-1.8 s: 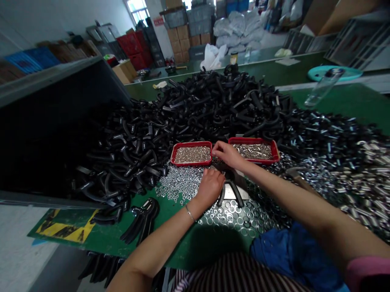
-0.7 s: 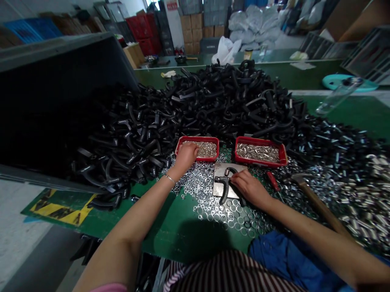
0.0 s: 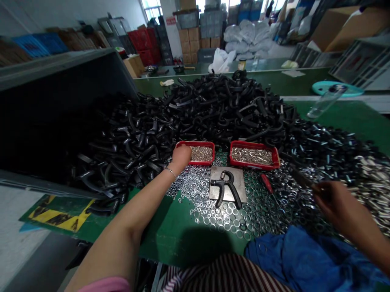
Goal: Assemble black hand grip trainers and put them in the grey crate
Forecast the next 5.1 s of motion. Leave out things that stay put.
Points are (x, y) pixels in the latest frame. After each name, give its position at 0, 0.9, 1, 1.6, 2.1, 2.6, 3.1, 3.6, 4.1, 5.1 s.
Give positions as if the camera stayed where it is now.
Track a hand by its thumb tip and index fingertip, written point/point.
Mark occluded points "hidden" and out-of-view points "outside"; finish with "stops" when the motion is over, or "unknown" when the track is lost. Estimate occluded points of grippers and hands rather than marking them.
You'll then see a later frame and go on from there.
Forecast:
black hand grip trainer: (226, 187) (228, 187) (227, 186) (227, 187) (230, 187) (226, 188) (163, 199) (138, 215) stops
claw hammer with wooden handle: (314, 188) (269, 201) (270, 201) (275, 200) (256, 174) (255, 192) (272, 198) (274, 201) (283, 208) (283, 208)
left hand: (186, 152)/(187, 152) (224, 169)/(225, 171) (225, 168)/(225, 171) (225, 173)/(225, 173) (225, 190)/(226, 184) (226, 194)/(218, 190) (159, 206)/(158, 201) (176, 205)/(179, 200) (181, 199)/(179, 196) (234, 180)/(231, 179)
right hand: (306, 196)/(311, 194) (256, 189)/(252, 194) (256, 189)/(252, 194) (257, 186)/(253, 190) (238, 169)/(239, 176) (242, 185)/(242, 188) (265, 202)/(264, 191) (267, 198)/(261, 188) unknown

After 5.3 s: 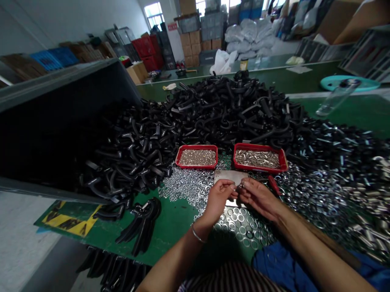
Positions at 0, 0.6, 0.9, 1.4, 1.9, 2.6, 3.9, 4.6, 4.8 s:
black grip trainer handle with metal spring: hidden hidden hidden hidden hidden (158, 171) (221, 189) (231, 194) (233, 193)
small metal spring: (239, 187) (238, 190) (238, 200) (243, 208) (246, 208) (256, 187) (219, 178) (226, 179) (229, 182)
left hand: (236, 185)/(233, 184) (243, 195)/(239, 194) (236, 196)/(234, 195) (243, 207)/(240, 206) (244, 215)/(246, 211) (167, 166)/(167, 160) (226, 180)/(225, 184) (233, 181)/(234, 186) (238, 183)/(240, 184)
right hand: (244, 182)/(243, 186) (240, 188)/(237, 184) (243, 199)/(242, 197) (247, 203)/(251, 208) (249, 205)/(246, 204) (254, 187)/(255, 184) (247, 214)/(249, 219) (240, 192)/(239, 192) (243, 199)/(240, 191)

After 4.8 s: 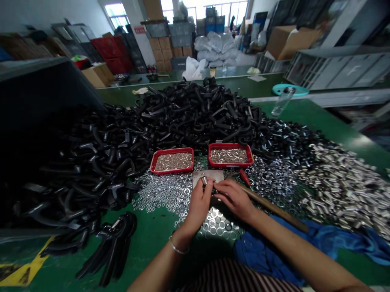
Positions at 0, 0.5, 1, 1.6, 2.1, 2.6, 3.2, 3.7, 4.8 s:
black grip trainer handle with metal spring: (209, 190) (201, 186) (209, 192) (211, 188) (208, 187) (206, 186) (209, 192) (210, 201) (208, 182)
small metal spring: (205, 180) (193, 170) (200, 173) (205, 177) (205, 177) (203, 178) (206, 182) (207, 189) (220, 177)
left hand: (212, 180)/(215, 180) (203, 170)/(206, 172) (208, 173)/(210, 175) (211, 179)/(215, 182) (208, 179)/(207, 184) (208, 179)/(209, 182) (209, 183)/(211, 185) (210, 187)/(211, 189) (219, 157)/(220, 159)
right hand: (218, 194)/(214, 187) (282, 171)/(277, 167) (293, 166)/(292, 164) (223, 194)/(224, 189) (213, 184)/(215, 190) (212, 192)/(215, 199) (214, 194)/(216, 204) (215, 193)/(213, 211) (252, 195)/(248, 190)

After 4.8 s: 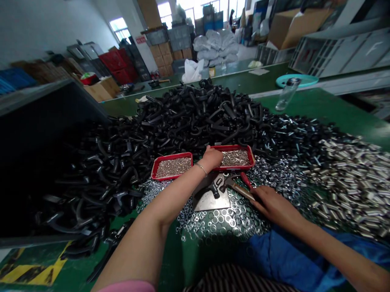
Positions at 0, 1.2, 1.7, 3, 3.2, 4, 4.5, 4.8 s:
claw hammer with wooden handle: (259, 203) (255, 197) (250, 193) (257, 201) stops
black grip trainer handle with metal spring: (207, 187) (211, 189) (210, 189) (198, 203) (205, 212) (210, 210) (213, 220) (209, 202)
black hooked grip trainer handle: hidden hidden hidden (225, 207) (221, 212) (223, 212) (220, 219) (202, 193)
small metal spring: (219, 181) hidden (215, 186) hidden hidden hidden hidden (215, 198)
left hand: (217, 160)/(219, 162) (219, 192)/(211, 176) (220, 196)/(207, 177) (201, 173)/(202, 177) (206, 183)/(209, 189) (207, 189)/(210, 190) (212, 200)/(214, 201) (208, 182)/(206, 183)
right hand: (253, 200)/(249, 195) (244, 196)/(240, 189) (238, 186)/(236, 180) (220, 185)/(226, 192) (215, 190)/(223, 196) (215, 195)/(221, 202) (210, 210)/(211, 211) (225, 162)/(224, 163)

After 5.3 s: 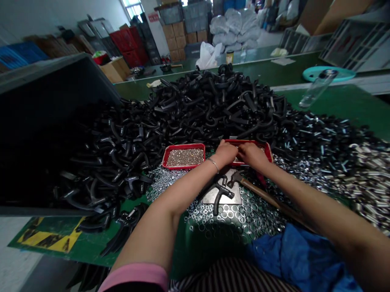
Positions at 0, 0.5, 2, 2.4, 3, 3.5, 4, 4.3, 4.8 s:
claw hammer with wooden handle: (268, 198) (268, 198) (266, 196) (266, 193) (270, 199) (260, 203) (289, 200) (305, 199) (305, 199)
black hooked grip trainer handle: (212, 187) (212, 187) (212, 187) (210, 187) (215, 185) (218, 183) (225, 194) (230, 192) (228, 193)
red-handled screwdriver: (261, 178) (261, 178) (261, 178) (261, 178) (261, 178) (261, 178) (261, 178) (260, 178) (252, 173)
small metal spring: (227, 193) (227, 193) (227, 193) (228, 191) (227, 192) (222, 191) (218, 189) (215, 188) (212, 186)
left hand: (234, 152)/(233, 155) (234, 152)/(235, 154) (233, 148)/(233, 147) (211, 177)/(212, 175) (217, 183)/(217, 186) (222, 196)/(211, 175) (218, 186)/(212, 175) (219, 195)/(214, 184) (214, 186)/(212, 178)
right hand: (238, 152)/(238, 152) (242, 148)/(238, 147) (256, 191)/(259, 190) (247, 184)/(242, 179) (251, 190)/(247, 182) (242, 194)/(233, 183) unknown

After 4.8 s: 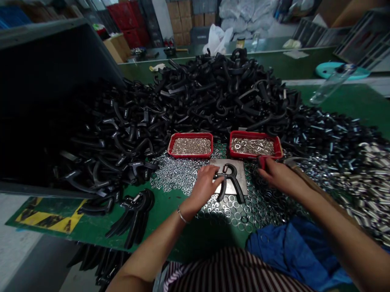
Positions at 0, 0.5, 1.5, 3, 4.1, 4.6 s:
red-handled screwdriver: (263, 165) hidden hidden (261, 173) stops
left hand: (222, 175)/(220, 168) (183, 141)/(185, 141) (228, 176)/(225, 175) (185, 141)/(186, 141) (220, 174)/(220, 174) (219, 175)/(220, 174)
right hand: (260, 169)/(264, 168) (207, 147)/(209, 148) (221, 153)/(223, 153) (228, 176)/(228, 177) stops

